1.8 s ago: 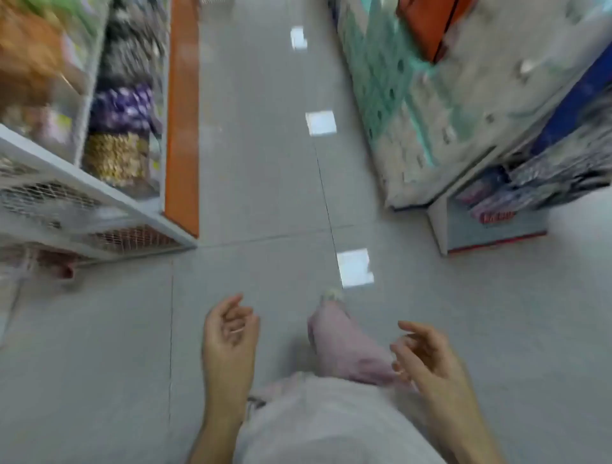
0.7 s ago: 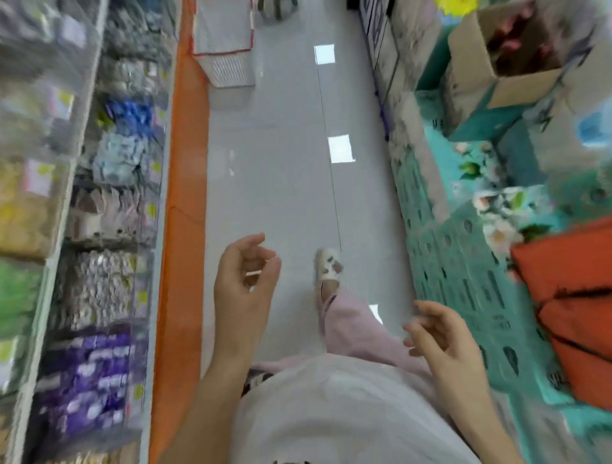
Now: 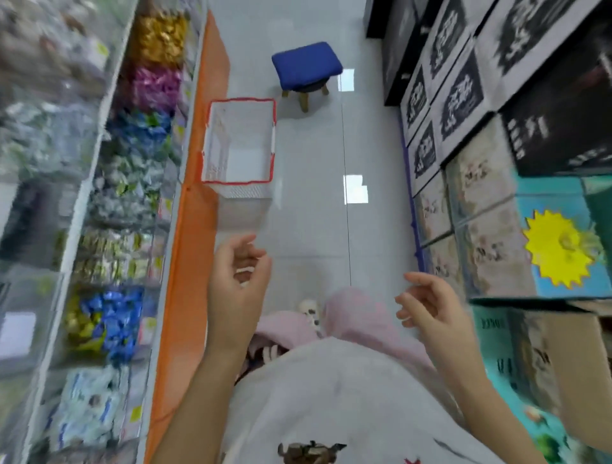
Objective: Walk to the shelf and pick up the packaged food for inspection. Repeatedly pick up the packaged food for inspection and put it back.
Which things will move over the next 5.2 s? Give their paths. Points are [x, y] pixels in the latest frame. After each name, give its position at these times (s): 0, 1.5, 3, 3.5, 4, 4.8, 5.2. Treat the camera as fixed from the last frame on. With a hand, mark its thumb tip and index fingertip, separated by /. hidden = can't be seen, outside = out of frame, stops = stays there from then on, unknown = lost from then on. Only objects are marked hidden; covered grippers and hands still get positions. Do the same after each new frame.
left hand: [266, 256]/[259, 234] outside outside outside [177, 2]/[182, 3] outside outside
right hand: [401, 296]/[404, 277] outside outside outside outside outside outside

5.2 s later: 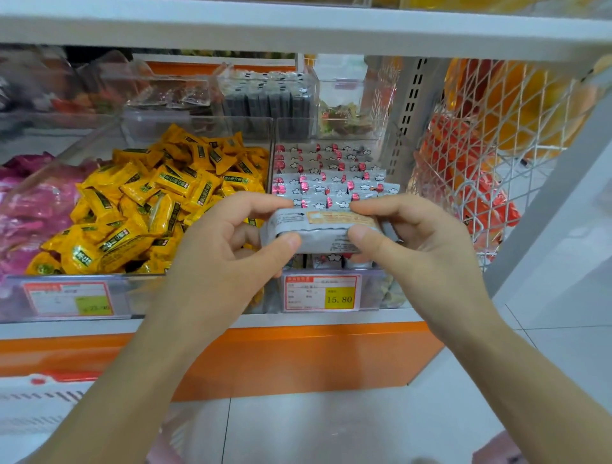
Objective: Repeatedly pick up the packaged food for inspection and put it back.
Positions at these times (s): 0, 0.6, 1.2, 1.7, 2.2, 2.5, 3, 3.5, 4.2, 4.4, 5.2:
grey cartoon snack packet: [320, 231] [326, 240] [326, 227] [340, 229] [309, 231] [285, 258] stops
grey cartoon snack packet: hidden hidden hidden hidden hidden hidden [283, 236] [321, 189] [302, 195] [312, 194] [292, 201]
left hand: [296, 241]/[298, 202] [293, 214]/[288, 233] [315, 233]/[307, 197] [281, 224]/[283, 201] [266, 217]/[277, 186] [265, 216]/[273, 181] [262, 211]/[275, 181] [262, 201]/[269, 188] [230, 190]/[263, 216] [256, 211]/[278, 223] [249, 193]/[261, 197]
right hand: [347, 230]/[350, 209] [350, 216]/[348, 239] [384, 198]/[357, 209] [360, 205]/[365, 195] [288, 241]/[301, 202] [276, 249]/[285, 251] [278, 230]/[287, 224] [377, 158]/[374, 174] [355, 206]/[361, 190] [370, 197]/[367, 179] [359, 198]/[348, 195]

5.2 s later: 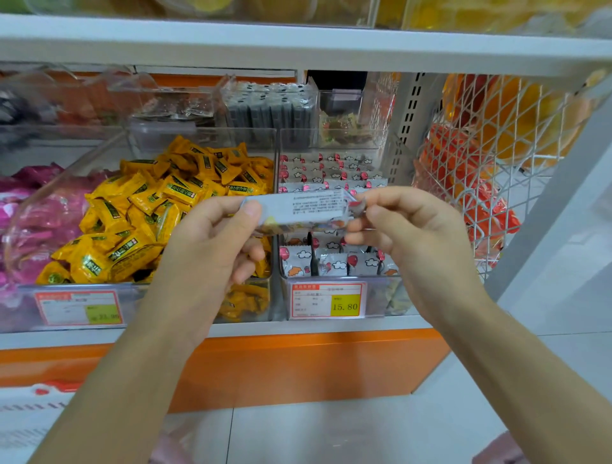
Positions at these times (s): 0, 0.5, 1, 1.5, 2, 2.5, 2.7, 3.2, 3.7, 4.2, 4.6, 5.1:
grey cartoon snack packet: [300, 211] [309, 222] [314, 242] [323, 231] [344, 219] [327, 209] [314, 213] [294, 245] stops
grey cartoon snack packet: hidden hidden hidden hidden hidden hidden hidden hidden [298, 207] [322, 198] [298, 205] [318, 203]
left hand: [258, 204]/[269, 207] [288, 234]/[287, 192] [293, 220]/[285, 227] [316, 226]/[302, 195] [296, 240]/[281, 206] [284, 262]/[288, 264] [291, 258]/[288, 261] [277, 242]/[278, 218] [264, 231]/[270, 207] [258, 199]/[273, 209] [230, 193]/[245, 216] [262, 216]/[264, 194]
right hand: [363, 207]/[354, 205] [345, 214]/[339, 201] [347, 213]/[345, 230] [356, 203]/[358, 236] [377, 188]/[373, 185] [357, 179]/[352, 185] [334, 174]/[332, 179] [297, 232]/[294, 240] [289, 182]/[296, 194] [372, 188]/[367, 193] [355, 227]/[346, 208] [369, 213]/[373, 209]

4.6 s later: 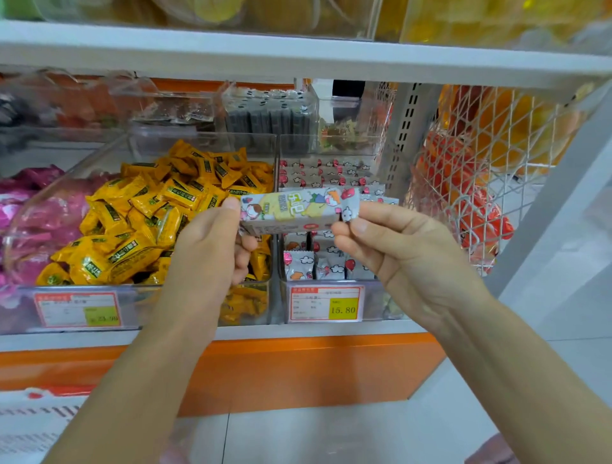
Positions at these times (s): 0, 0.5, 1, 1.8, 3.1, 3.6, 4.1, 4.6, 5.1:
grey cartoon snack packet: [298, 209] [317, 207] [317, 218] [319, 238] [364, 204] [329, 201] [289, 230] stops
grey cartoon snack packet: hidden hidden hidden hidden hidden hidden hidden [293, 209] [339, 186]
left hand: [231, 196]/[245, 219] [263, 220]/[264, 198] [281, 219]/[272, 205] [302, 237]/[307, 209] [301, 229]/[291, 221] [294, 246]/[292, 242] [264, 238]/[274, 218] [259, 232]/[272, 210] [274, 208]/[270, 178]
right hand: [353, 231]/[345, 213] [367, 218]/[371, 214] [364, 219]/[363, 199] [345, 212]/[343, 215] [378, 187]/[399, 186] [334, 185]/[350, 170] [289, 223]/[290, 226] [287, 207]/[290, 203] [387, 163]/[386, 172]

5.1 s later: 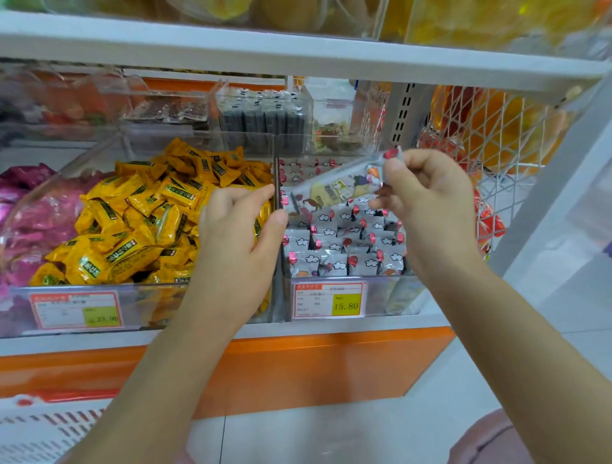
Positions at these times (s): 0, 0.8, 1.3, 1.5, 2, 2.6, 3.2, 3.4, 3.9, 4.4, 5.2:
grey cartoon snack packet: [342, 184] [336, 202] [346, 202] [335, 205] [339, 227] [333, 229] [371, 185] [340, 183] [294, 207] [295, 213] [295, 213]
grey cartoon snack packet: hidden hidden hidden hidden hidden hidden hidden hidden hidden [294, 198] [347, 196]
left hand: [279, 206]/[274, 176] [262, 200]/[282, 213] [289, 215]/[304, 192] [290, 194]/[292, 188] [305, 222]/[313, 198] [290, 200]/[287, 227] [297, 218]/[297, 191] [297, 220]/[294, 206] [289, 220]/[278, 180] [282, 220]/[271, 176] [284, 196]/[287, 183]
right hand: [389, 161]/[389, 170] [376, 215]/[376, 200] [388, 210]/[400, 202] [380, 207]/[381, 205] [363, 207]/[358, 215] [358, 206]/[346, 211] [380, 180]/[399, 166] [344, 166]/[361, 152] [284, 209]/[289, 203] [289, 186]/[287, 188] [395, 175]/[395, 191]

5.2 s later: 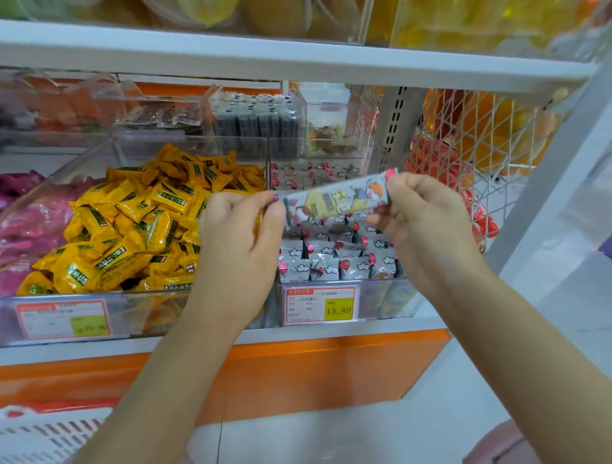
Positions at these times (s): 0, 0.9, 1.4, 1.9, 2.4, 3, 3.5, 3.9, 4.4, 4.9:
grey cartoon snack packet: [337, 200] [332, 205] [340, 211] [338, 227] [333, 234] [328, 205] [312, 166] [283, 201] stops
grey cartoon snack packet: hidden hidden hidden hidden hidden hidden hidden hidden [281, 191] [323, 164]
left hand: [274, 201]/[277, 188] [265, 213]/[289, 213] [275, 231]/[292, 195] [293, 216]/[295, 188] [284, 213]/[284, 230] [302, 211]/[284, 168] [273, 202]/[268, 179] [267, 202]/[266, 175] [268, 198]/[268, 171] [260, 195]/[261, 173]
right hand: [385, 178]/[385, 194] [371, 219]/[366, 203] [379, 199]/[376, 207] [352, 215]/[354, 208] [346, 214]/[350, 227] [343, 225]/[343, 189] [319, 154]/[330, 144] [281, 201]/[286, 200] [279, 185]/[279, 185] [367, 135]/[362, 140]

